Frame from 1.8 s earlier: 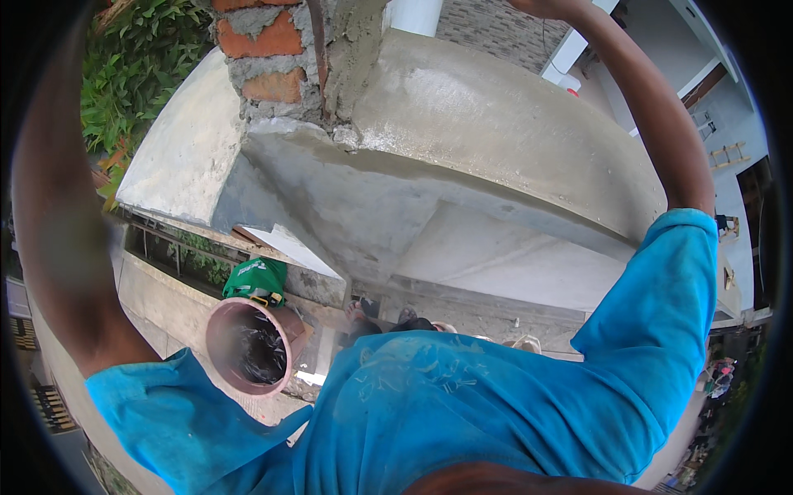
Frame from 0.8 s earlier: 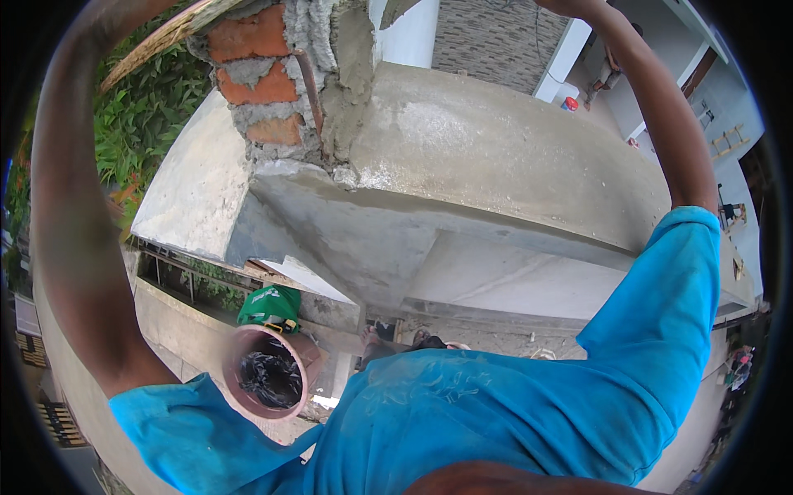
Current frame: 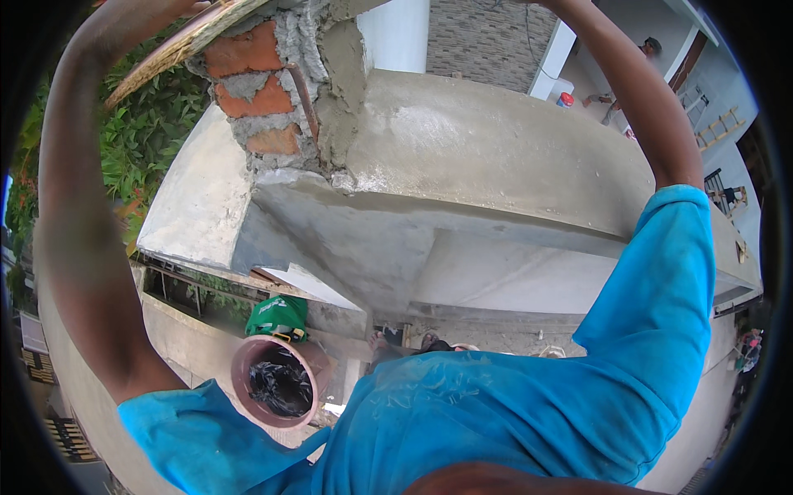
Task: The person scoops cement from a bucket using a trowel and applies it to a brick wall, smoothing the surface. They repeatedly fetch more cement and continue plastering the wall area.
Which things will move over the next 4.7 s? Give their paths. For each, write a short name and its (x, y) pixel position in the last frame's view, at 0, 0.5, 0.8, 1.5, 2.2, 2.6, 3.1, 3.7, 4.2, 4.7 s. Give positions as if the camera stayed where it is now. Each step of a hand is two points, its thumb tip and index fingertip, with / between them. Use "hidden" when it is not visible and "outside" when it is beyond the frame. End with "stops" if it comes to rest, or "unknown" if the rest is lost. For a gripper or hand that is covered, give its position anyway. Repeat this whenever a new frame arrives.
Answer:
metal masonry trowel: (362, 6) (351, 13) (394, 1) (394, 24) (337, 18) (451, 56) (407, 52) (394, 45) (385, 40) (464, 13)
right hand: outside outside outside outside outside (516, 43)/(521, 35) (491, 40)/(504, 34) outside (457, 26)/(454, 10) (588, 16)/outside

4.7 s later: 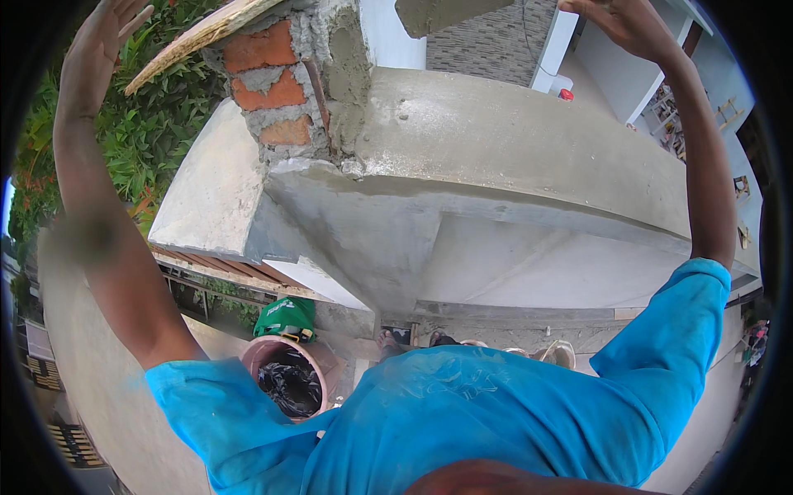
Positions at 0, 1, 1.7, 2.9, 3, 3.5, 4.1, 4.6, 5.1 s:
metal masonry trowel: (452, 11) (561, 395) (499, 386) (505, 382) (505, 377) (500, 374) (505, 374) (618, 336) (557, 119)
right hand: (567, 6)/outside (544, 408)/(536, 411) (491, 393)/(489, 397) (500, 380)/(500, 386) (502, 379)/(501, 384) (501, 379)/(500, 384) (502, 389)/(500, 391) (632, 371)/(642, 361) (631, 98)/(622, 75)

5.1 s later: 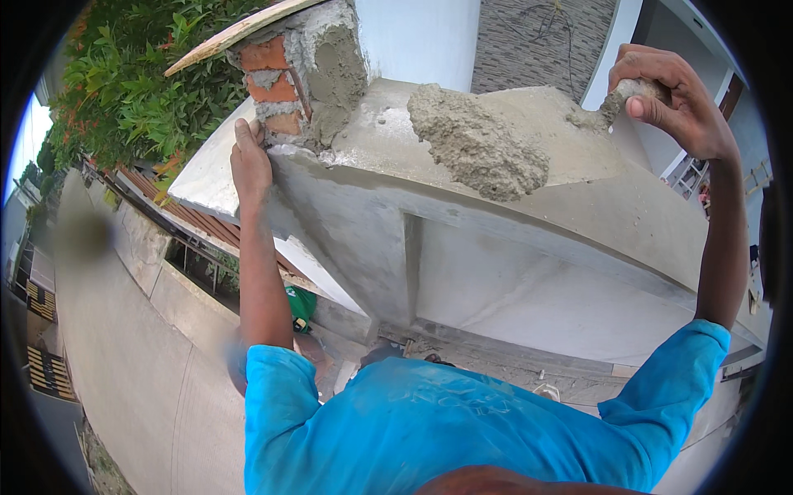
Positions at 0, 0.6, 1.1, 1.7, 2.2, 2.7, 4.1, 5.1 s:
metal masonry trowel: (545, 134) outside (453, 27) (356, 36) (363, 18) outside (381, 27) (438, 88)
left hand: (236, 120)/(257, 123) (236, 126)/(261, 126) (224, 116)/(251, 111) (294, 3)/(311, 0) (294, 7)/outside (295, 5)/outside (282, 12)/(295, 0) (298, 14)/outside
right hand: (624, 113)/(623, 93) outside (494, 23)/(487, 6) outside outside outside outside (503, 100)/(487, 76)

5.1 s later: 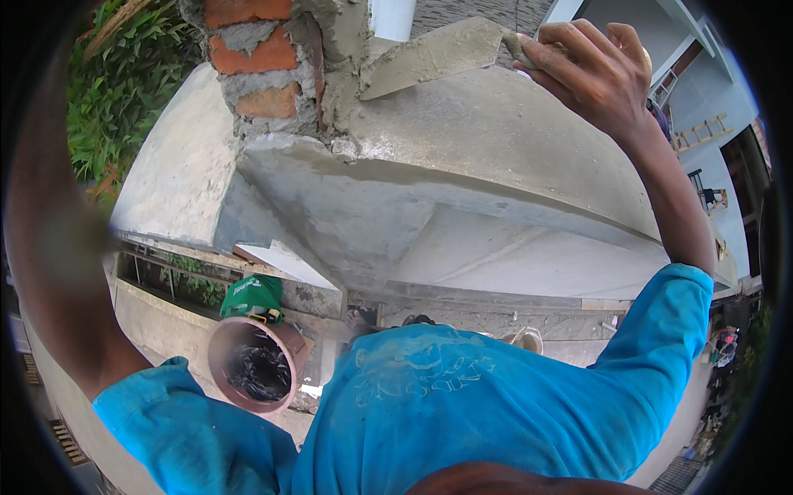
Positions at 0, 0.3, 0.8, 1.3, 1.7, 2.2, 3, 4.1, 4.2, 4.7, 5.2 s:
metal masonry trowel: (452, 52) (452, 23) (446, 22) (385, 2) outside (457, 24) hidden outside outside outside outside
right hand: (528, 73)/(518, 46) (533, 35)/(538, 23) (521, 36)/(513, 6) outside outside (532, 17)/(542, 17) outside outside outside outside outside

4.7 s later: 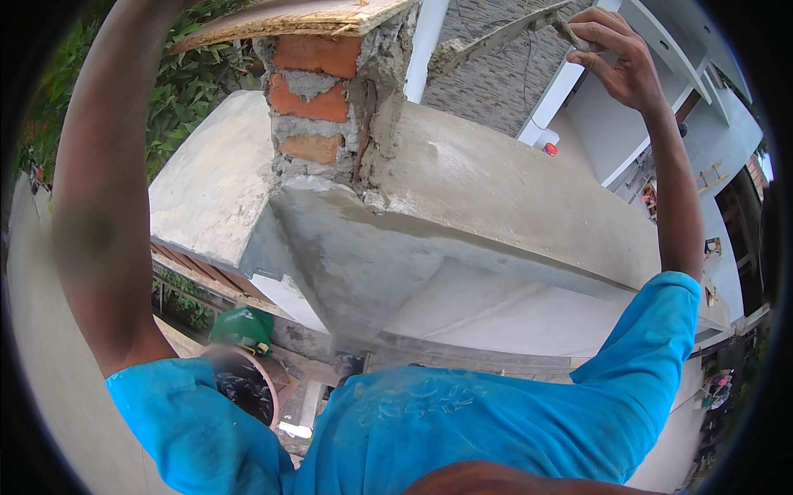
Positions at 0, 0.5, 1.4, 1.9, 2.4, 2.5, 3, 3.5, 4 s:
metal masonry trowel: (508, 32) (428, 26) (417, 41) (447, 47) (411, 52) (415, 42) (413, 77) (390, 79) (406, 100)
right hand: (566, 62)/(563, 32) (485, 39)/(485, 24) (472, 48)/(467, 39) (516, 63)/(515, 50) (463, 57)/(452, 42) (464, 51)/(455, 39) (485, 74)/(479, 59) (464, 73)/(457, 61) (465, 96)/(457, 80)

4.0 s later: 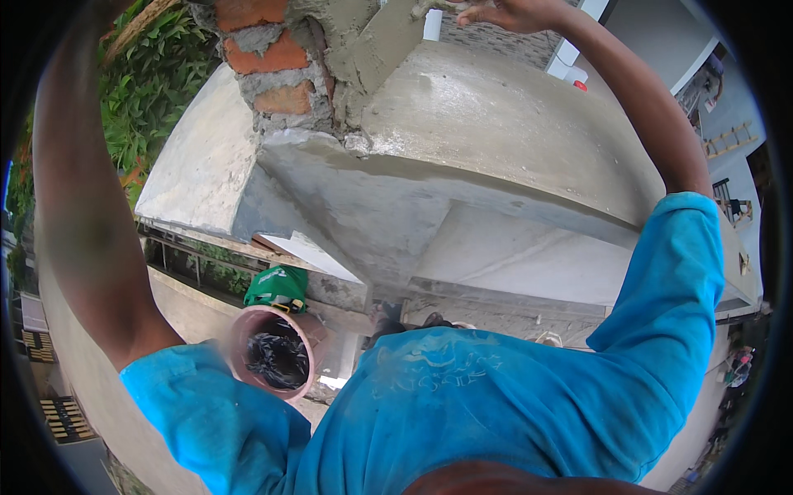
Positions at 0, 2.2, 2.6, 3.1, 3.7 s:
metal masonry trowel: (394, 35) outside (743, 254) (576, 419) (495, 386)
right hand: (461, 22)/(449, 7) (577, 1)/outside unknown

